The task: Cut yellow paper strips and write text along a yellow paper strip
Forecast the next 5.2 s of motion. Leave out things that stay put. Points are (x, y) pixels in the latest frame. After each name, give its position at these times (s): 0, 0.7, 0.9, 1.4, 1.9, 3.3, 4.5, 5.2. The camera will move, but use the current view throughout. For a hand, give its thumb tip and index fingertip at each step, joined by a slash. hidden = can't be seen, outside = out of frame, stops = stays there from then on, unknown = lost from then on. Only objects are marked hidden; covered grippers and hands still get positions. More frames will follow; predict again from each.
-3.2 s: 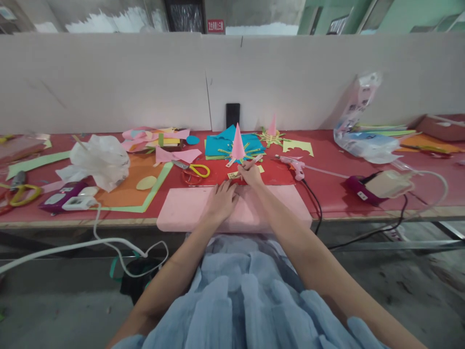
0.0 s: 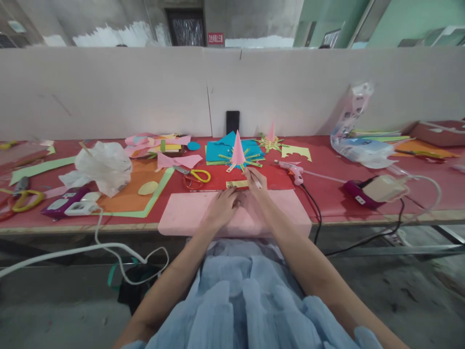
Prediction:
right hand: (247, 170)/(243, 172) (239, 171)/(244, 177) (238, 173)/(243, 179) (238, 175)/(243, 180) (239, 175)/(243, 179) (241, 175)/(244, 179) stops

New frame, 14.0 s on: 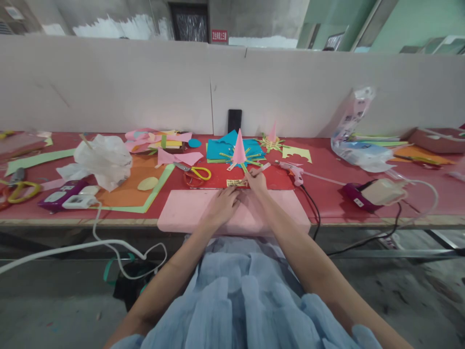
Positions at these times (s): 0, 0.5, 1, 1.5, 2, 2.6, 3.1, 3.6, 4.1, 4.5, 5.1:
left hand: (238, 200)/(241, 193) (238, 200)/(241, 193) (238, 200)/(241, 193) (238, 200)/(241, 193) (238, 200)/(241, 193) (238, 200)/(241, 194) (238, 200)/(241, 195) (238, 200)/(241, 196) (237, 200)/(242, 195) (238, 200)/(242, 196) (224, 175)/(228, 170)

